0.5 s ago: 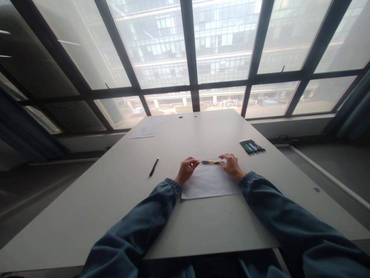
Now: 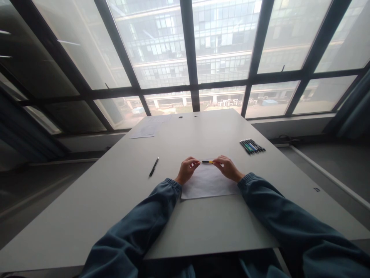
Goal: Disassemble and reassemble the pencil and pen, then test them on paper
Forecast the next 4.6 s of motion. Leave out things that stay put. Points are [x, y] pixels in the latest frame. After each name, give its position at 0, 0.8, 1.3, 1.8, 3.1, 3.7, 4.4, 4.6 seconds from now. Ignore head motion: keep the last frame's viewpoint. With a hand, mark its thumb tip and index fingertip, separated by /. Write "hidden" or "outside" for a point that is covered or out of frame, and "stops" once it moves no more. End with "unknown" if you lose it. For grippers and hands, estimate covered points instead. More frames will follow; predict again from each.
left hand: [201, 163]/[201, 164] [198, 163]/[199, 164] [198, 167]/[200, 166] [198, 167]/[200, 167] [199, 167]/[200, 167] [194, 159]/[197, 158] [197, 164]/[199, 164] [199, 165]/[201, 164]

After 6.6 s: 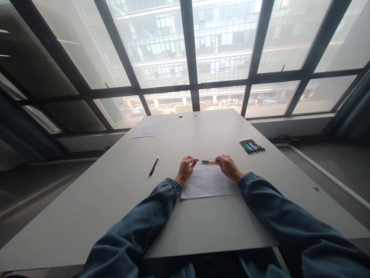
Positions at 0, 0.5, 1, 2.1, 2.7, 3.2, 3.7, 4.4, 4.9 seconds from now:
left hand: [196, 162]/[199, 161] [200, 163]/[201, 163] [200, 163]/[201, 163] [203, 168]/[204, 160] [191, 166]/[192, 164] [197, 164]/[196, 163] [199, 164]/[198, 163] [201, 167]/[202, 166] [201, 168]/[201, 169]

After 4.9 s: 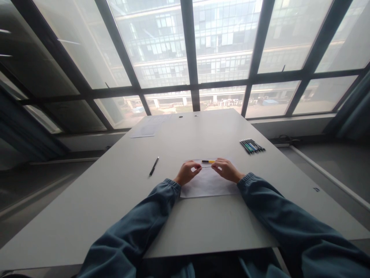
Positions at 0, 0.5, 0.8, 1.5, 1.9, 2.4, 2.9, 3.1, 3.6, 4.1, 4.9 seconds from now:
yellow and black pen: [210, 162] [211, 162] [210, 162] [214, 158] [217, 155] [217, 155] [212, 160] [210, 161] [209, 163] stops
left hand: [201, 168]/[201, 169] [199, 165]/[200, 166] [199, 164]/[200, 165] [197, 162]/[197, 163] [194, 160]/[195, 161] [195, 160]/[196, 161] [198, 162]/[199, 163] [199, 164]/[200, 164] [200, 164]/[201, 163] [201, 166]/[203, 163] [202, 167]/[203, 162]
right hand: [213, 167]/[213, 170] [219, 159]/[214, 155] [217, 164]/[215, 164] [219, 161]/[217, 161] [222, 157]/[219, 157] [222, 157]/[219, 157] [217, 160]/[214, 160] [215, 162]/[212, 162] [214, 163]/[211, 163] stops

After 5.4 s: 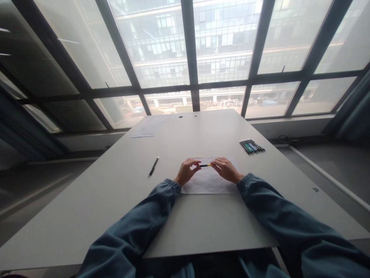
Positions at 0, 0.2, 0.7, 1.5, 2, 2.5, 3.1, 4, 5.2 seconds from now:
left hand: [202, 168]/[202, 163] [202, 168]/[202, 163] [201, 169]/[200, 167] [201, 169]/[200, 168] [202, 169]/[201, 168] [202, 169]/[200, 168] [196, 161]/[196, 170] [201, 165]/[198, 171] [198, 163]/[196, 172]

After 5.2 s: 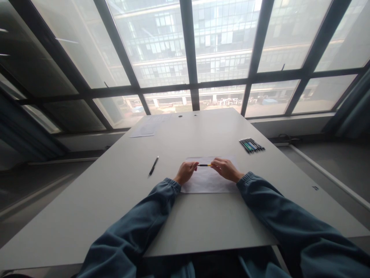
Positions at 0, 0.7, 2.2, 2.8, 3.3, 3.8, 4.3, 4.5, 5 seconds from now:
yellow and black pen: [208, 165] [208, 165] [208, 166] [208, 165] [207, 164] [210, 156] [236, 150] stops
left hand: [198, 162]/[196, 172] [200, 164]/[199, 166] [201, 166]/[200, 169] [201, 166]/[201, 170] [199, 163]/[200, 163] [192, 158]/[193, 154] [191, 159]/[194, 157] [191, 160]/[194, 157] [193, 161]/[196, 158]
right hand: [212, 166]/[212, 168] [212, 165]/[212, 167] [212, 166]/[212, 167] [212, 166]/[213, 168] [212, 165]/[209, 163] [217, 159]/[215, 159] [239, 151]/[240, 152] [240, 153]/[241, 154] [242, 157]/[243, 155]

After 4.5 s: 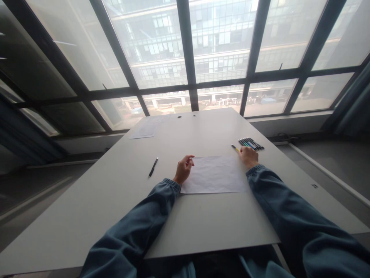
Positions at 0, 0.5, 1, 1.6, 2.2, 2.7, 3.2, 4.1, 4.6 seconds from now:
black pen: [153, 168] [153, 168] [153, 168] [153, 168] [153, 168] [153, 168] [153, 168] [157, 165] [166, 163]
left hand: [192, 160]/[195, 157] [194, 161]/[197, 158] [194, 161]/[197, 158] [195, 163]/[199, 161] [195, 163]/[199, 160] [202, 171]/[207, 170] [202, 171]/[204, 170] [158, 162]/[159, 160] [168, 158]/[166, 149]
right hand: [240, 152]/[241, 153] [242, 155]/[243, 154] [245, 154]/[245, 154] [247, 153]/[248, 153] [232, 152]/[231, 155] [223, 165]/[218, 163] [221, 166]/[218, 165] [221, 161]/[219, 163] [222, 161]/[219, 163]

